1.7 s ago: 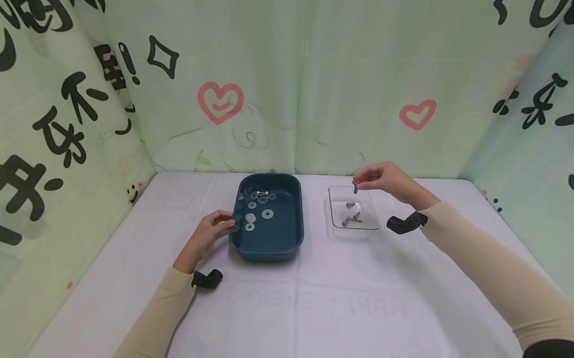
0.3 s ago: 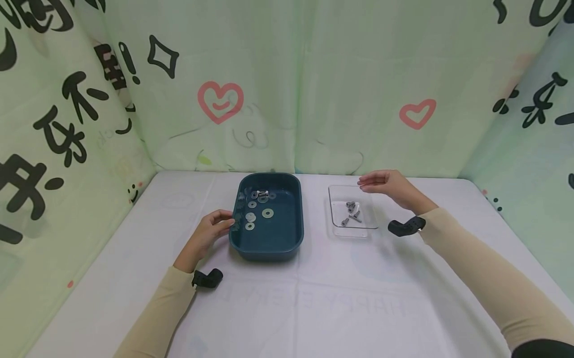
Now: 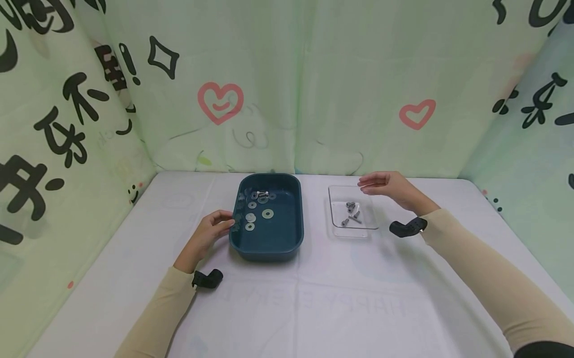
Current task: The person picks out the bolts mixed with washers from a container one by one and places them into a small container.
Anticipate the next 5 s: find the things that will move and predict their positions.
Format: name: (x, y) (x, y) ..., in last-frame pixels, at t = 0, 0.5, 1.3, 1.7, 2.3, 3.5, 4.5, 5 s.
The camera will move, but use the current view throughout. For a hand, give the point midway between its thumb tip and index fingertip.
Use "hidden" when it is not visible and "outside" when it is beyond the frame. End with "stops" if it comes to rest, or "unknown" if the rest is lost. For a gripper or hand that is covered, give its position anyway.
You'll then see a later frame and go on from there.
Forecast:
right hand: (367, 186) (362, 181) (327, 165) (306, 165) (274, 175) (272, 189) (273, 198) (271, 200)

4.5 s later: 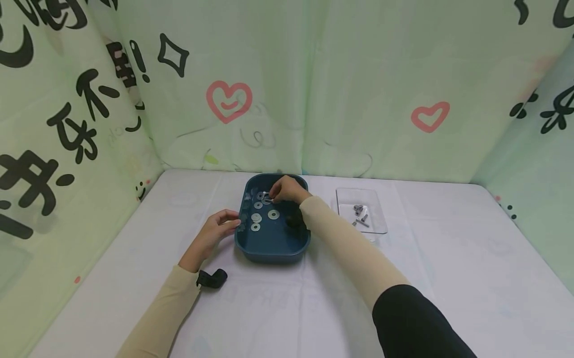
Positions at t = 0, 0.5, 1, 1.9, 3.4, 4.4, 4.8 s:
long silver bolt: (269, 196) (269, 196) (268, 196) (266, 197) (264, 188) (304, 181) (325, 183)
right hand: (280, 199) (278, 200) (279, 202) (276, 199) (275, 190) (314, 184) (334, 185)

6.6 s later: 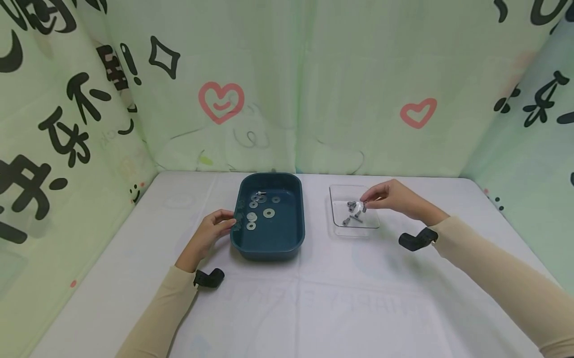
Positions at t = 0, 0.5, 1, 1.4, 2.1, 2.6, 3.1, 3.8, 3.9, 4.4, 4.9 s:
long silver bolt: (364, 207) (362, 223) stops
right hand: (370, 203) (369, 202) (366, 199) (360, 190) (344, 168) (323, 161) (299, 163) (271, 175) (269, 177) (265, 185) (268, 190)

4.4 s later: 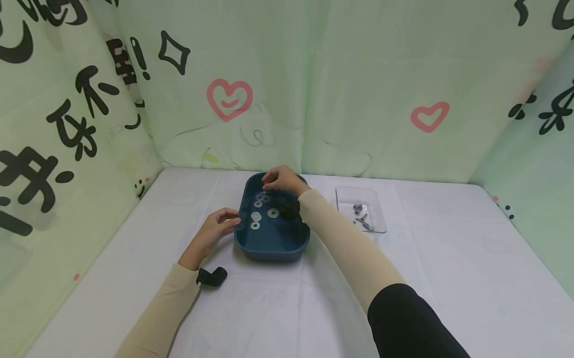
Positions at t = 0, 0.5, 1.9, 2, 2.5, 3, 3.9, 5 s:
small silver bolt: (265, 192) (265, 192) (263, 199) (263, 199) (264, 203) (263, 206) (264, 205) (257, 198)
right hand: (271, 185) (273, 190) (273, 199) (273, 200) (273, 203) (273, 205) (274, 204) (268, 198)

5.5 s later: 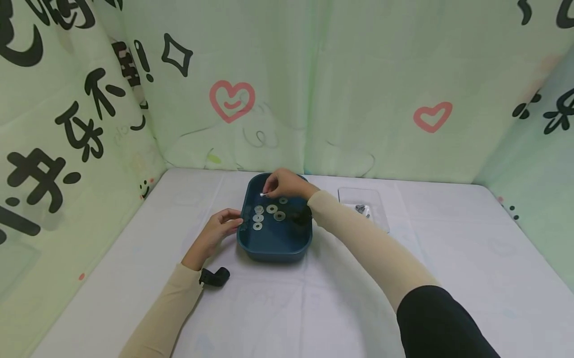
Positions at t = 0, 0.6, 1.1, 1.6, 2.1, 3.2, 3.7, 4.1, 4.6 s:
small silver bolt: (264, 195) (273, 189) (284, 188) (303, 182) (331, 175) (355, 192) (355, 197) (355, 201) (355, 216)
right hand: (275, 195) (284, 191) (295, 190) (314, 183) (342, 178) (365, 194) (364, 199) (362, 198) (360, 195)

